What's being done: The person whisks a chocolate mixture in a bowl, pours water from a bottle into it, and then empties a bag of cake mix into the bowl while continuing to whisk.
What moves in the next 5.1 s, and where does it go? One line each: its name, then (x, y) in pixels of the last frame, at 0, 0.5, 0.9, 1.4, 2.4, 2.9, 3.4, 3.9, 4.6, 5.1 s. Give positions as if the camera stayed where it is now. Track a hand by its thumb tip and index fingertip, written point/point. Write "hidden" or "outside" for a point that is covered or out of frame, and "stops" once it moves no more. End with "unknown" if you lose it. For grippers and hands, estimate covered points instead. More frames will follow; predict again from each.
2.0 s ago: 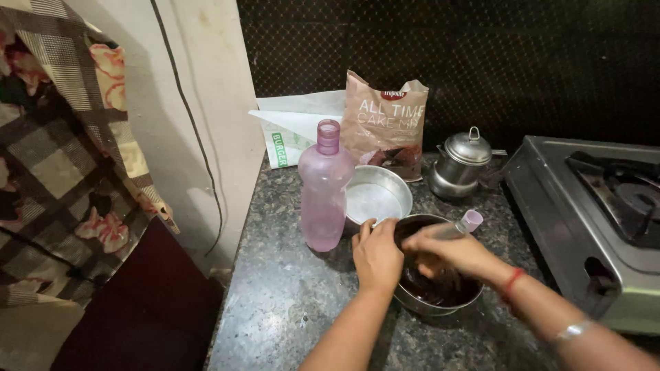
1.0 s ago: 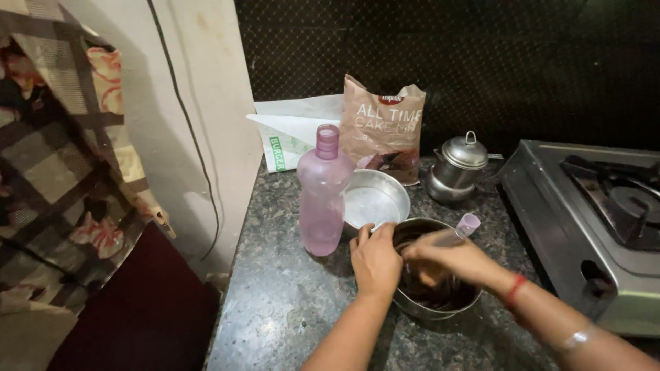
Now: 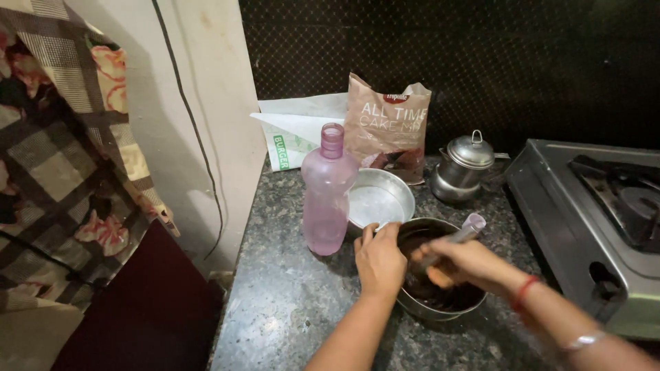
steel whisk: (438, 254) (451, 267) (433, 246) (435, 240) (437, 244) (469, 247) (446, 234) (467, 270) (450, 265) (469, 262)
right hand: (432, 243)/(422, 254) (445, 250)/(437, 261) (434, 237)/(424, 243) (432, 235)/(423, 243) (433, 238)/(423, 244) (460, 244)/(466, 247) (436, 232)/(424, 232) (456, 272)/(446, 283) (444, 260)/(433, 268) (457, 264)/(447, 274)

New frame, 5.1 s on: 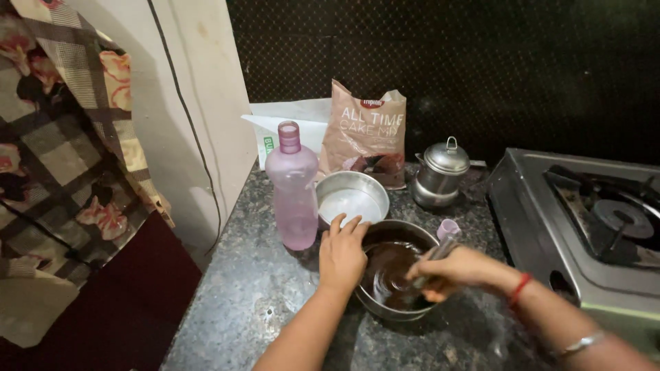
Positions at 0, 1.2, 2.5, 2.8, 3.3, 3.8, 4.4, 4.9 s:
steel whisk: (428, 265) (463, 200) (421, 216) (429, 258) (413, 262) (396, 255) (392, 258) (405, 234)
right hand: (415, 266)/(408, 277) (450, 202)/(443, 208) (415, 213)/(412, 220) (416, 250)/(415, 265) (410, 252)/(400, 269) (389, 251)/(380, 260) (381, 252)/(377, 253) (407, 227)/(396, 235)

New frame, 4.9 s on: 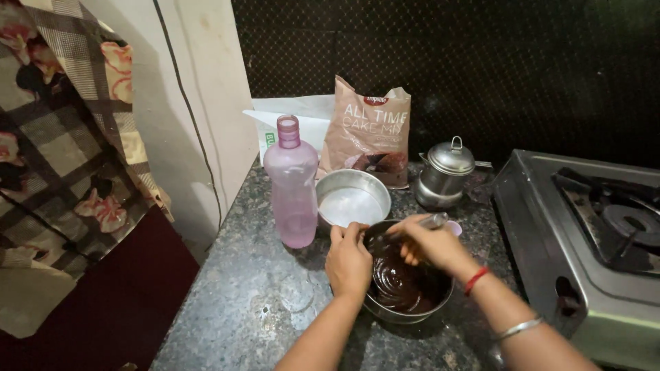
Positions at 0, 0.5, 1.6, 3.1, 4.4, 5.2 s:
steel whisk: (407, 233) (426, 236) (414, 244) (458, 246) (425, 261) (433, 224)
right hand: (409, 226)/(398, 233) (420, 228)/(407, 231) (418, 233)/(400, 243) (444, 233)/(439, 250) (423, 246)/(413, 265) (425, 216)/(418, 223)

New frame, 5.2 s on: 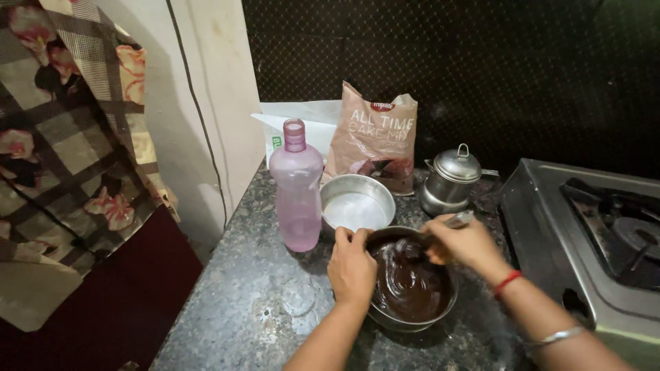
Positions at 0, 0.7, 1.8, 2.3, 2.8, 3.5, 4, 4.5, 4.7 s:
steel whisk: (438, 233) (456, 258) (415, 236) (459, 264) (408, 261) (429, 277) (436, 272) (423, 271) (448, 264)
right hand: (431, 225)/(424, 231) (445, 246)/(444, 261) (416, 227)/(401, 235) (449, 246)/(448, 265) (403, 251)/(390, 267) (423, 267)/(414, 284) (431, 261)/(419, 279) (411, 265)/(403, 281) (440, 252)/(441, 266)

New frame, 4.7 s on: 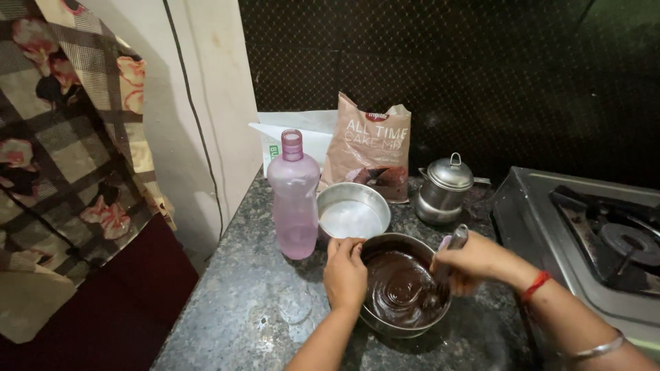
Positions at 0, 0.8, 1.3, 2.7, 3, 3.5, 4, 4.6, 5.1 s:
steel whisk: (443, 268) (393, 258) (447, 269) (427, 241) (402, 262) (457, 272) (402, 262) (443, 252) (396, 263)
right hand: (436, 256)/(437, 270) (379, 256)/(372, 269) (443, 258)/(438, 268) (418, 240)/(414, 243) (395, 258)/(384, 267) (448, 263)/(445, 275) (393, 256)/(382, 269) (437, 239)/(435, 248) (386, 260)/(377, 269)

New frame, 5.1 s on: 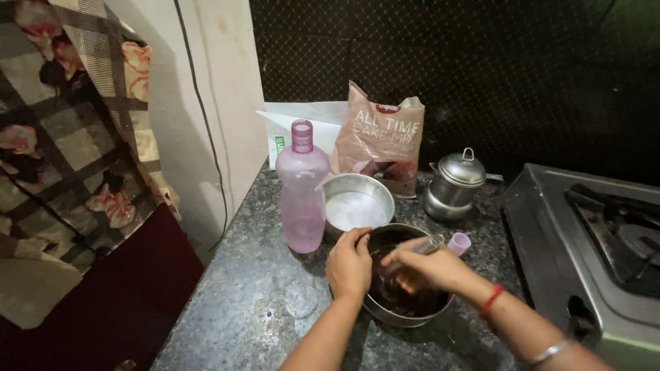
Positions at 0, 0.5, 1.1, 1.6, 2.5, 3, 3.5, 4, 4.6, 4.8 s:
steel whisk: (407, 259) (432, 234) (453, 268) (425, 267) (458, 262) (419, 267) (438, 234) (428, 272) (423, 240) (413, 257)
right hand: (397, 255)/(388, 264) (425, 228)/(422, 235) (449, 249)/(446, 262) (411, 258)/(403, 270) (454, 239)/(454, 261) (412, 257)/(401, 269) (435, 223)/(435, 230) (418, 261)/(411, 273) (420, 230)/(410, 239) (406, 248)/(397, 259)

